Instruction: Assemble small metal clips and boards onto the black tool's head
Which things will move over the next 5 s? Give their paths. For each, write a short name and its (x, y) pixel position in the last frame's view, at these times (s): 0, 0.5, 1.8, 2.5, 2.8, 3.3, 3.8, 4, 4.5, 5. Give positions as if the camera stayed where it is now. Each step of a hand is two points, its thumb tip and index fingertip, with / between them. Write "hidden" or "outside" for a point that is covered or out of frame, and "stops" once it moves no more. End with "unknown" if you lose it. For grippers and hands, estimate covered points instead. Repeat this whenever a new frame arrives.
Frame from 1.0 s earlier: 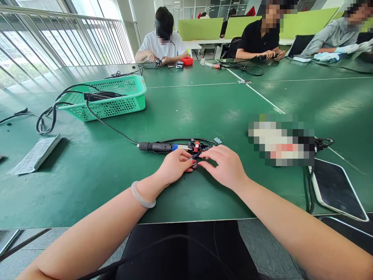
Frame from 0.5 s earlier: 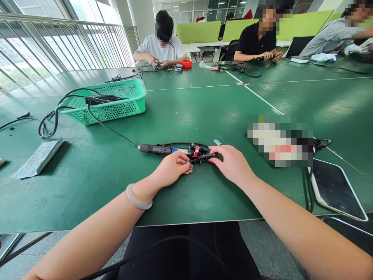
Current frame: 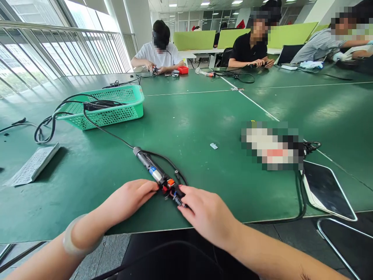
black corded electric screwdriver: (159, 176) (118, 185) (114, 182) (114, 182) (115, 182) (115, 181) (114, 181) (115, 181) (134, 171) (172, 156)
small grey switch board: hidden hidden (100, 205) (100, 204) (99, 203) (95, 203) (99, 203) (100, 202) (128, 190) (177, 174)
left hand: (154, 193)/(158, 192) (101, 206)/(115, 202) (97, 204)/(101, 198) (98, 203)/(104, 198) (101, 204)/(102, 200) (98, 202)/(98, 200) (105, 198)/(105, 199) (106, 197)/(106, 198) (134, 186)/(134, 189) (180, 173)/(180, 178)
right hand: (183, 203)/(181, 200) (120, 226)/(120, 227) (110, 224)/(112, 216) (112, 223)/(112, 216) (112, 222)/(114, 215) (111, 222)/(114, 215) (107, 223)/(110, 212) (108, 223)/(110, 212) (155, 193)/(151, 193) (204, 161)/(207, 160)

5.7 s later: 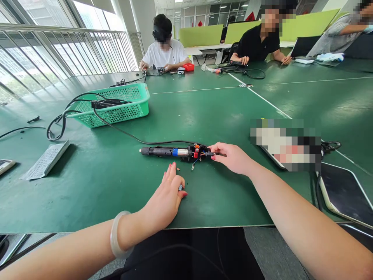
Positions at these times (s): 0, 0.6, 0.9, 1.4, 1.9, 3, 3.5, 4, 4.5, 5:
small grey switch board: (181, 188) (194, 180) (194, 186) (183, 164) (191, 164) stops
left hand: (180, 191)/(183, 192) (195, 183)/(196, 183) (195, 189)/(198, 189) (189, 163)/(189, 161) (191, 160)/(194, 157) (196, 165)/(196, 156) (196, 168)/(196, 156) (196, 166)/(197, 158) (194, 166)/(197, 158) (192, 166)/(195, 158)
right hand: (211, 157)/(213, 156) (212, 157)/(214, 157) (212, 158)/(214, 157) (206, 157)/(206, 160) (195, 159)/(197, 168) (194, 161)/(199, 168) (196, 162)/(197, 168) (196, 163)/(197, 167) (196, 162)/(197, 166) (194, 176)/(191, 177)

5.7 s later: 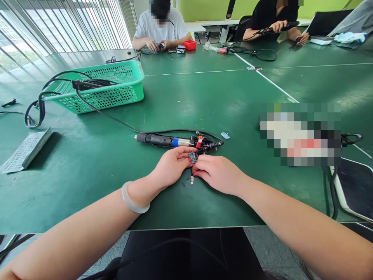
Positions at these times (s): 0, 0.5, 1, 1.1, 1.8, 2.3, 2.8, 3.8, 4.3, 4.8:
tiny copper contact piece: (193, 173) (195, 158) hidden hidden hidden hidden hidden hidden hidden hidden
left hand: (191, 161)/(197, 151) (196, 161)/(200, 151) (198, 163)/(204, 153) (199, 162)/(203, 153) (198, 162)/(203, 153) (195, 156)/(200, 149) (196, 156)/(200, 152) (198, 161)/(202, 152) stops
right hand: (194, 173)/(196, 176) (202, 159)/(198, 164) (201, 156)/(194, 161) (201, 156)/(195, 162) (201, 160)/(196, 163) (196, 174)/(193, 176) (197, 175)/(191, 176) (204, 154)/(198, 157) (207, 152)/(199, 160) (203, 152)/(196, 155)

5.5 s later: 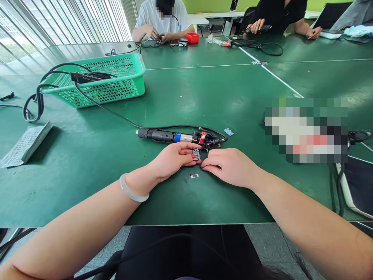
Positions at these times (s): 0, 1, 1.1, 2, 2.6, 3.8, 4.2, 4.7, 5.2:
small grey switch board: (196, 155) (203, 153) (203, 153) (202, 155) (202, 156) (201, 158) stops
slotted silver metal clip: (194, 177) (194, 177) (194, 177) (194, 177) (194, 177) (197, 173) (195, 168) (197, 169) (200, 158)
left hand: (196, 158)/(202, 149) (204, 153)/(198, 153) (205, 153)/(198, 153) (202, 155)/(196, 153) (201, 158)/(196, 153) (196, 170)/(194, 174) (191, 164)/(194, 165) (193, 165)/(193, 167) (198, 157)/(196, 158)
right hand: (203, 166)/(201, 169) (204, 150)/(212, 158) (204, 150)/(212, 158) (205, 159)/(204, 156) (205, 160)/(205, 158) (206, 163)/(207, 159) stops

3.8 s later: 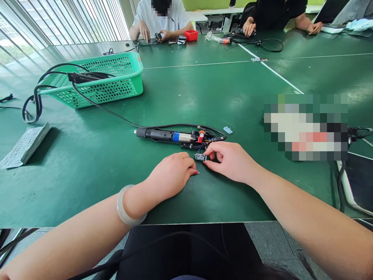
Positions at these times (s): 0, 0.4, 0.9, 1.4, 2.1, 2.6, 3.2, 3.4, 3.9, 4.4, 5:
slotted silver metal clip: (196, 172) (194, 168) (196, 168) (199, 157) hidden hidden hidden hidden hidden hidden hidden
left hand: (195, 169)/(193, 173) (190, 163)/(193, 164) (192, 164)/(193, 166) (197, 156)/(195, 157) (198, 157)/(196, 157) (200, 162)/(204, 159) (199, 160)/(203, 155) (197, 159)/(200, 151) (194, 160)/(203, 158) stops

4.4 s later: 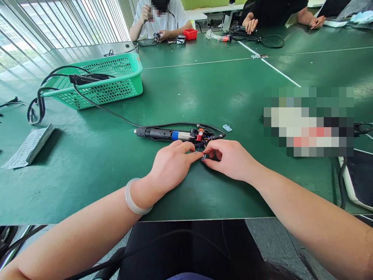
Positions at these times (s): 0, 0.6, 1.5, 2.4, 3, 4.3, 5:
small grey switch board: (205, 156) (205, 157) (201, 155) (202, 155) (201, 153) (196, 151) (186, 154)
left hand: (192, 156)/(202, 155) (193, 156)/(203, 156) (196, 155)/(197, 151) (199, 155)/(198, 153) (197, 157)/(195, 153) (203, 153)/(194, 151) (190, 159)/(187, 155)
right hand: (205, 160)/(206, 158) (205, 160)/(206, 158) (205, 160)/(206, 157) (205, 160)/(206, 158) (206, 158)/(204, 154) (201, 159)/(203, 158) (214, 155)/(213, 154)

